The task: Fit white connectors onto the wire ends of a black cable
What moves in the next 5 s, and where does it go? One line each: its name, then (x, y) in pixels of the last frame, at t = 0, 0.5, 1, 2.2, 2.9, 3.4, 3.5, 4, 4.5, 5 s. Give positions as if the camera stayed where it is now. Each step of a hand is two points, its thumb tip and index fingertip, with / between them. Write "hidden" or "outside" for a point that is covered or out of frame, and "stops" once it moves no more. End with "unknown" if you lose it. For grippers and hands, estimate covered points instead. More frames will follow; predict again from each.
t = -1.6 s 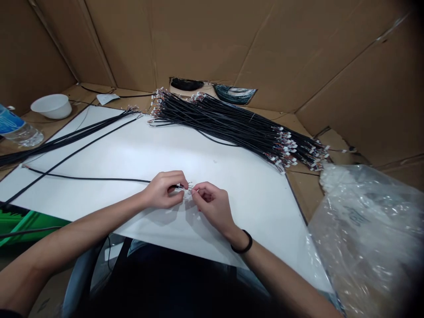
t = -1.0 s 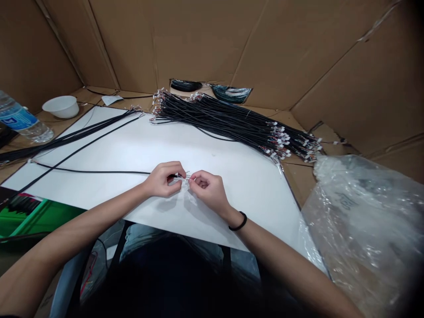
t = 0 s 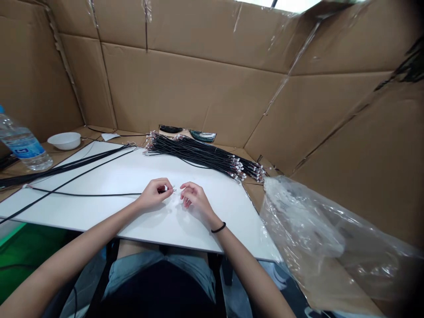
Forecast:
black cable with wire ends: (101, 195) (99, 196) (97, 198) (106, 193) (114, 194) (116, 196) (115, 196) (116, 194) (115, 204) (113, 203)
small white connector: hidden (172, 194) (171, 192) (176, 192) (179, 192) (181, 192) (182, 192) (182, 183) (182, 191) (183, 193)
left hand: (173, 189)/(171, 194) (171, 188)/(169, 193) (170, 187)/(169, 190) (172, 190)/(171, 194) (175, 194)/(174, 197) (176, 196)/(178, 197) (178, 195)/(180, 196) (179, 185)/(179, 186) (176, 192)/(177, 193) (176, 194)/(176, 195)
right hand: (180, 192)/(180, 190) (175, 199)/(172, 198) (172, 191)/(172, 196) (176, 192)/(175, 199) (179, 191)/(180, 200) (182, 192)/(182, 200) (182, 191)/(182, 198) (182, 182)/(183, 189) (183, 192)/(183, 200) (183, 194)/(182, 202)

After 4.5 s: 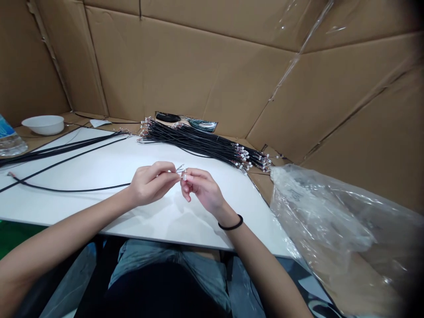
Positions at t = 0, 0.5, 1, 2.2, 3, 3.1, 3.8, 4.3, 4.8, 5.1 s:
black cable with wire ends: (94, 190) (92, 189) (93, 189) (92, 192) (93, 197) (93, 197) (93, 197) (93, 197) (91, 196) (88, 197)
right hand: (185, 177)/(185, 186) (184, 178)/(183, 189) (184, 179)/(184, 189) (184, 179)/(185, 190) (180, 184)/(185, 193) (180, 184)/(185, 194) (180, 183)/(184, 194) (180, 184)/(184, 195) (180, 181)/(184, 191) (180, 182)/(185, 191)

